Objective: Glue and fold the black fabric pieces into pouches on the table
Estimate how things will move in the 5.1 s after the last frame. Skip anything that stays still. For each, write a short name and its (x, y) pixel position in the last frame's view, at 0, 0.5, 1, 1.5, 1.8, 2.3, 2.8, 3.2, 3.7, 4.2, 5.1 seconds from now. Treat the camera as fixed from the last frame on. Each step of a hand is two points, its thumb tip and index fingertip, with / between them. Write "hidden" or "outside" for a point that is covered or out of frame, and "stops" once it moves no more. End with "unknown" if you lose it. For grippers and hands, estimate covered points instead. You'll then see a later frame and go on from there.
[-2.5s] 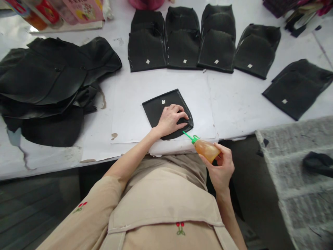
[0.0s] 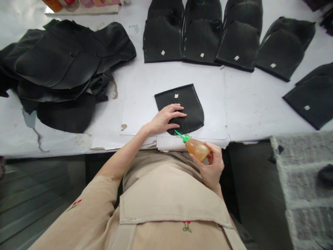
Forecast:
glue squeeze bottle with green nozzle: (197, 149) (224, 153) (227, 156) (223, 153) (221, 155) (219, 155) (212, 154) (203, 152) (196, 148) (186, 145) (256, 145)
black fabric pouch piece: (180, 109) (180, 108) (184, 109) (185, 110) (186, 111) stops
left hand: (179, 126)/(186, 117) (186, 124)/(188, 113) (197, 121)/(192, 112) (197, 122)/(193, 112) (194, 125)/(193, 112) (195, 125)/(194, 112) (195, 125)/(194, 112) (194, 115)/(191, 109) (164, 113)/(162, 112) (164, 112)/(161, 114) (165, 111)/(161, 116)
right hand: (192, 154)/(205, 144) (231, 155)/(225, 146) (221, 159)/(239, 153) (214, 157)/(232, 151) (212, 158)/(232, 153) (211, 157)/(230, 153) (204, 158)/(221, 152) (197, 157)/(212, 149) (190, 154)/(205, 144) (181, 151)/(193, 140) (278, 151)/(243, 134)

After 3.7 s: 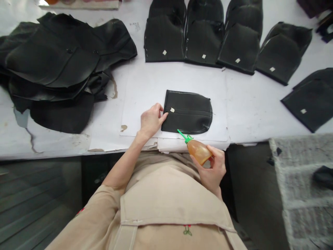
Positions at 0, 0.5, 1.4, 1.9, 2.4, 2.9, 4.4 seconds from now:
glue squeeze bottle with green nozzle: (198, 151) (188, 147) (259, 149) (331, 177) (316, 181) (314, 181) (254, 140)
black fabric pouch piece: (187, 112) (188, 113) (188, 115) (187, 121) (237, 89) (297, 44) (269, 74)
left hand: (166, 114)/(163, 113) (165, 113)/(162, 115) (166, 112)/(162, 117) (181, 114)/(180, 111) (257, 82)/(258, 72) (321, 41)/(321, 36) (161, 103)/(166, 99)
right hand: (192, 156)/(207, 147) (183, 153)/(195, 142) (282, 155)/(245, 137) outside/(331, 168) outside/(320, 175) outside/(315, 175) (261, 137)/(246, 129)

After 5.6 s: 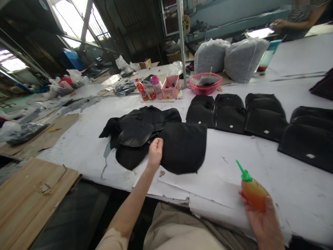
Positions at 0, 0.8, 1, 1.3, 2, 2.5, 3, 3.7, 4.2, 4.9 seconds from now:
glue squeeze bottle with green nozzle: (254, 192) (264, 198) (265, 198) (268, 199) (268, 198) (269, 199) (273, 200) (260, 182) (254, 172) (253, 172)
black fabric pouch piece: (182, 147) (204, 178) (204, 178) (206, 180) (202, 166) (202, 166) (214, 176) (207, 174) stops
left hand: (162, 140)/(163, 145) (196, 195)/(197, 186) (197, 193)/(194, 194) (195, 167)/(190, 169) (206, 170)/(205, 167) (204, 157)/(204, 159) (213, 152)/(211, 153) (219, 168)/(219, 158) stops
right hand: (265, 193)/(252, 183) (274, 200)/(267, 193) (274, 200)/(266, 192) (281, 203)/(268, 192) (281, 203)/(268, 193) (281, 203)/(269, 193) (291, 207)/(273, 195) (253, 183)/(270, 179) (246, 173)/(261, 166) (245, 172)/(257, 164)

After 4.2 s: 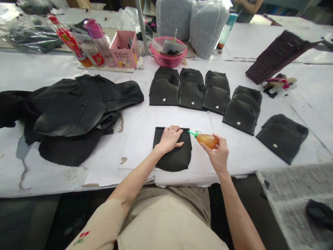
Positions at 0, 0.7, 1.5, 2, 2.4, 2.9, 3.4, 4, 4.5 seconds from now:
glue squeeze bottle with green nozzle: (207, 140) (206, 141) (208, 151) (210, 157) (211, 163) (212, 171) (212, 176) (213, 182) (212, 187)
left hand: (182, 142)/(182, 133) (182, 142)/(182, 133) (182, 142)/(182, 132) (182, 142)/(182, 132) (182, 142)/(182, 132) (181, 144)/(182, 134) (182, 165)/(183, 161) (181, 164)/(183, 162) (180, 164)/(182, 163)
right hand: (201, 142)/(212, 134) (200, 142)/(209, 134) (203, 154)/(213, 144) (204, 160)/(214, 150) (205, 167)/(216, 157) (207, 175)/(218, 165) (207, 180)/(219, 169) (207, 186)/(218, 175) (207, 192)/(218, 181)

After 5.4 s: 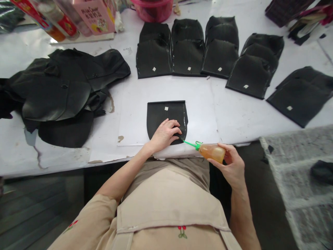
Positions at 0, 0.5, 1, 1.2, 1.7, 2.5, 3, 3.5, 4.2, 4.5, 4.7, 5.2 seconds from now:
glue squeeze bottle with green nozzle: (212, 152) (225, 152) (214, 152) (212, 153) (213, 154) (210, 154) (205, 156) (197, 160) (193, 160) (192, 156) (196, 158) (229, 161)
left hand: (177, 137)/(181, 135) (188, 130)/(186, 128) (188, 130)/(187, 127) (188, 130)/(187, 127) (188, 129)/(187, 126) (184, 135)/(186, 126) (180, 136)/(184, 128) (180, 135)/(184, 128) (172, 136)/(176, 133) (171, 136)/(176, 134) (172, 136)/(176, 133) (187, 131)/(185, 127)
right hand: (208, 159)/(218, 146) (222, 155)/(234, 147) (208, 156)/(222, 148) (207, 157)/(221, 150) (207, 157)/(221, 149) (204, 158)/(218, 149) (200, 161)/(213, 151) (193, 165)/(205, 154) (188, 165)/(199, 154) (187, 162)/(198, 151) (193, 162)/(203, 151) (231, 163)/(233, 154)

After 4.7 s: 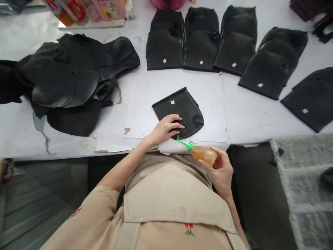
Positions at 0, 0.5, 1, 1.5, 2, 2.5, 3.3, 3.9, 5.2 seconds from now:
glue squeeze bottle with green nozzle: (203, 155) (238, 160) (220, 156) (220, 158) (219, 158) (208, 158) (197, 155) (184, 150) (317, 177)
black fabric pouch piece: (178, 112) (180, 117) (182, 117) (182, 118) (182, 118) (182, 118) (182, 118) (182, 118) (185, 124)
left hand: (179, 132)/(184, 129) (195, 127)/(193, 123) (195, 128)/(193, 123) (194, 130)/(194, 123) (194, 130)/(194, 122) (195, 129)/(194, 122) (162, 119)/(159, 116) (160, 118)/(159, 120) (174, 120)/(175, 111)
right hand: (200, 159)/(211, 149) (241, 163)/(242, 154) (212, 160)/(230, 153) (212, 161)/(230, 154) (211, 161)/(229, 154) (201, 163)/(217, 154) (191, 160)/(204, 150) (179, 156)/(190, 144) outside/(320, 173)

